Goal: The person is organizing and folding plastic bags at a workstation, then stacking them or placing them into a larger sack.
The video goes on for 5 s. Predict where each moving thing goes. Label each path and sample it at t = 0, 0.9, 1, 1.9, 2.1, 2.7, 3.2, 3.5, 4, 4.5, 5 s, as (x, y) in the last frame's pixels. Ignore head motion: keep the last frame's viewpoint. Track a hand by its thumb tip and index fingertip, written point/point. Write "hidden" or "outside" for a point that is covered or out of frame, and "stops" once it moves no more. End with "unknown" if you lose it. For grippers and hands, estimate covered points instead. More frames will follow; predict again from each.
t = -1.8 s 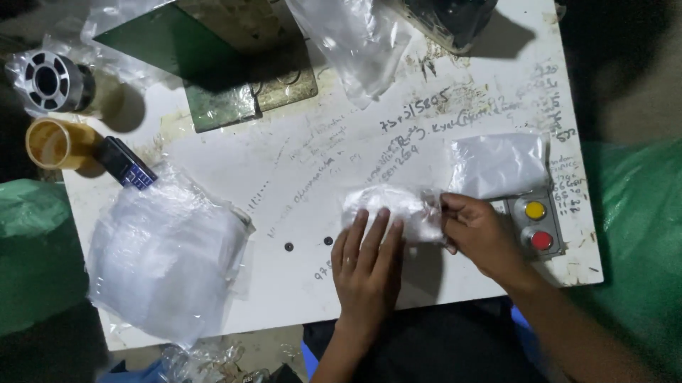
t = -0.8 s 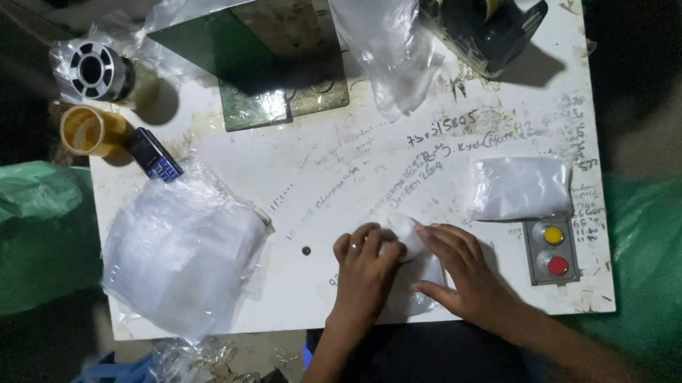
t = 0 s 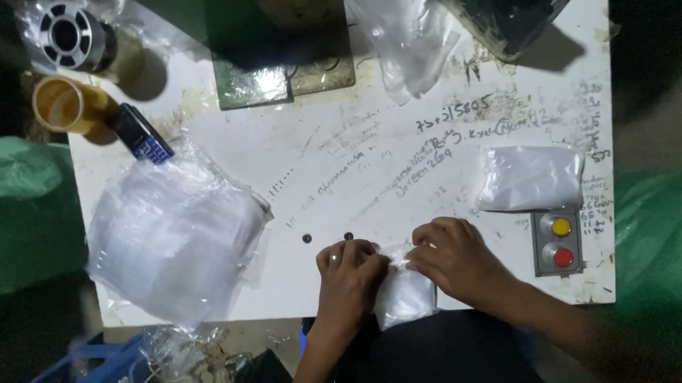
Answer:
folded packet of clear plastic bags: (405, 289) (376, 264) (376, 263) (444, 288) (484, 242) (511, 175) (495, 182) (510, 189) hidden hidden hidden
stack of clear plastic bags: (407, 45) (407, 45) (407, 45) (407, 45) (407, 45) (407, 45) (407, 45) (407, 45) (407, 45) (407, 45) outside
left hand: (387, 266)/(384, 260) (381, 282)/(374, 293) (385, 284)/(378, 293) (415, 267)/(404, 267) (407, 263)/(399, 247) (400, 254)/(401, 246) (401, 253)/(403, 248) (401, 257)/(403, 250) (401, 253)/(400, 246) (407, 261)/(411, 255) (400, 245)/(398, 239)
right hand: (410, 267)/(409, 254) outside outside/(572, 13) (433, 268)/(433, 242) (480, 244)/(482, 233) (502, 163)/(520, 121) (480, 183)/(503, 155) (484, 182)/(503, 153) unknown

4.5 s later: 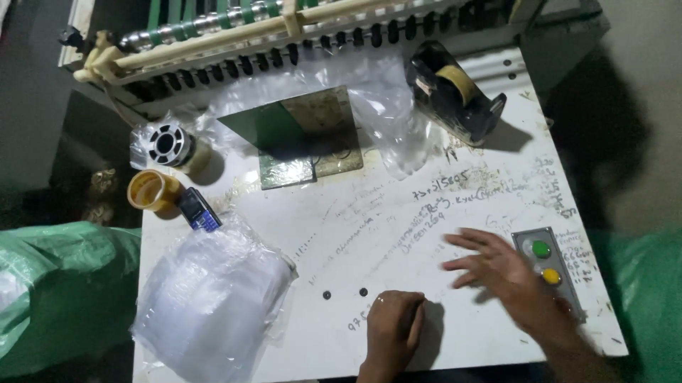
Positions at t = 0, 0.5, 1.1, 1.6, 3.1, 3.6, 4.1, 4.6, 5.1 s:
stack of clear plastic bags: (386, 117) (386, 99) (378, 86) (396, 100) (455, 254) (469, 254) (457, 362) (455, 367) (483, 280)
stack of clear plastic bags: (250, 96) (250, 96) (250, 94) (174, 126) (350, 251) stops
left hand: (420, 305)/(422, 299) (412, 291)/(411, 287) (205, 99)/(240, 124) (194, 148)/(207, 149) (445, 241)/(420, 233) (460, 283)/(454, 270) (430, 369)/(440, 374) outside/(426, 374) (438, 342)/(393, 294)
right hand: (468, 255)/(457, 234) (424, 79)/(408, 83) (394, 64)/(394, 75) (408, 122)/(437, 99) (502, 251)/(509, 239) (466, 289)/(455, 272) (493, 360)/(477, 328) (492, 334)/(457, 316) (490, 319)/(497, 299)

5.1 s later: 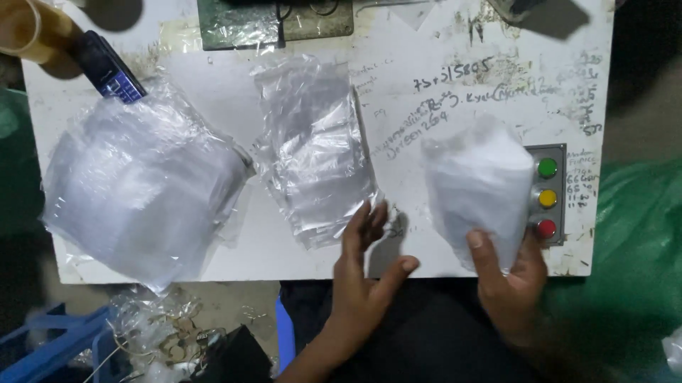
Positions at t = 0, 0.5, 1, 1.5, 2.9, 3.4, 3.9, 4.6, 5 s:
stack of clear plastic bags: (480, 194) (426, 244) (455, 216) (454, 219) (443, 227) (455, 232) (470, 238) (460, 277) (504, 219)
single clear plastic wrapper bag: hidden hidden (134, 190) (139, 183) (409, 213) (430, 191) (435, 178) (448, 196) (431, 173)
left hand: (413, 260)/(366, 203) (416, 243)/(410, 192) (177, 224)/(169, 238) (186, 209)/(184, 213) (363, 178)/(396, 184) (445, 183)/(431, 188) (422, 203)/(427, 198) (448, 225)/(445, 225) (389, 157)/(395, 166)
right hand: (474, 236)/(485, 215) (421, 269)/(422, 238) (440, 225)/(438, 200) (431, 223)/(447, 190) (440, 235)/(438, 218) (426, 244)/(410, 220) (467, 216)/(469, 199) (452, 247)/(447, 204) (499, 216)/(500, 192)

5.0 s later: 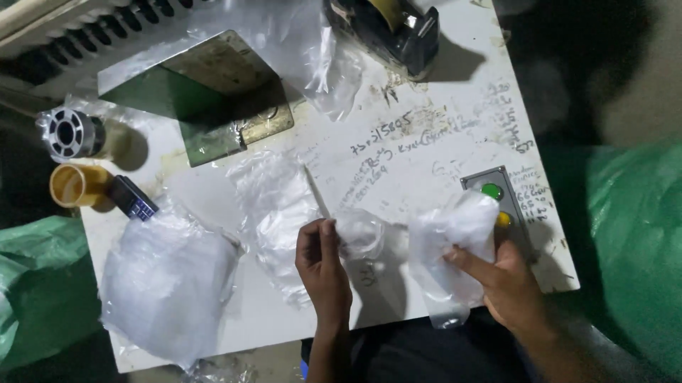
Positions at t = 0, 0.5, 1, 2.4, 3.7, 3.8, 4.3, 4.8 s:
stack of clear plastic bags: (456, 253) (423, 266) (435, 276) (387, 236) (415, 234) (413, 236) (412, 260) (405, 259)
single clear plastic wrapper bag: (357, 234) (371, 245) (366, 249) (351, 215) hidden hidden hidden hidden
left hand: (327, 226)/(336, 230) (362, 241)/(364, 267) (344, 224)/(353, 243) (410, 256)/(411, 254) (426, 271)/(413, 234) (422, 272)/(405, 235) (400, 250)/(403, 248) (391, 239)/(391, 231)
right hand: (446, 252)/(450, 227) (421, 272)/(416, 242) (433, 281)/(444, 255) (422, 281)/(415, 242) (432, 238)/(444, 225) (425, 249)/(436, 223) (425, 292)/(424, 251) (411, 310)/(403, 276)

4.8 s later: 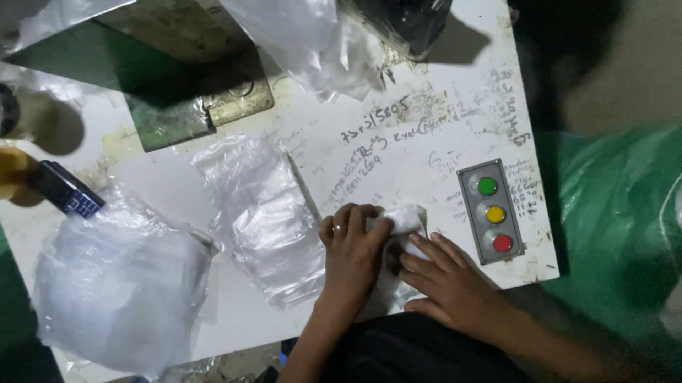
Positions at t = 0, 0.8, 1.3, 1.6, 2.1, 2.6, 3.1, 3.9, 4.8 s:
stack of clear plastic bags: (399, 255) (407, 277) (366, 222) (373, 232) (370, 226) (520, 244) hidden hidden hidden
stack of clear plastic bags: (261, 218) (261, 218) (261, 218) (261, 218) (261, 218) (261, 218) (289, 225) (378, 338) (362, 294)
left hand: (385, 236)/(386, 227) (380, 254)/(374, 248) (390, 262)/(387, 271) (396, 266)/(396, 274) (392, 255)/(390, 267) (341, 254)/(338, 247) (264, 221)/(242, 242) (346, 354)/(332, 341) (329, 314)/(336, 299)
right hand: (404, 307)/(396, 272) (406, 252)/(405, 235) outside outside (407, 244)/(413, 258) (445, 274)/(445, 254) (491, 226)/(514, 202) (397, 333)/(378, 330) (362, 295)/(359, 272)

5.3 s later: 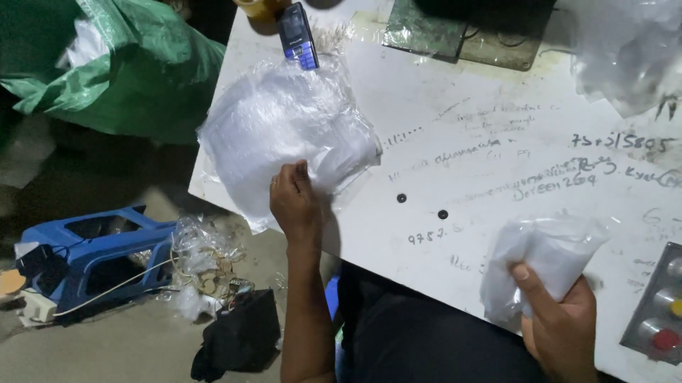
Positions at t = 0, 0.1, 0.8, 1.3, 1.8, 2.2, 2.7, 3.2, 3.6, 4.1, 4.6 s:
stack of clear plastic bags: (541, 264) (546, 266) (474, 271) (496, 277) (519, 283) (515, 257) (508, 255) (527, 228) (505, 263) (489, 294) (520, 277)
single clear plastic wrapper bag: (290, 138) (295, 137) (433, 224) (477, 241) (492, 232) (504, 224) (497, 230) hidden hidden hidden hidden
left hand: (300, 165)/(307, 177) (348, 174)/(325, 172) (454, 255)/(438, 250) (494, 241)/(487, 251) (531, 273)/(524, 267) (511, 240)/(511, 232) (581, 320)/(577, 307) (518, 250)/(524, 211) (494, 252)/(499, 249) (489, 259)/(478, 253) (496, 244)/(491, 237)
right hand: (519, 264)/(528, 249) (523, 267)/(533, 253) (471, 280)/(471, 257) (484, 280)/(477, 260) (514, 272)/(513, 249) (517, 282)/(509, 245) (504, 299)/(497, 293) (518, 247)/(526, 229) (505, 295)/(523, 268) (504, 276)/(510, 260) (553, 260)/(548, 245)

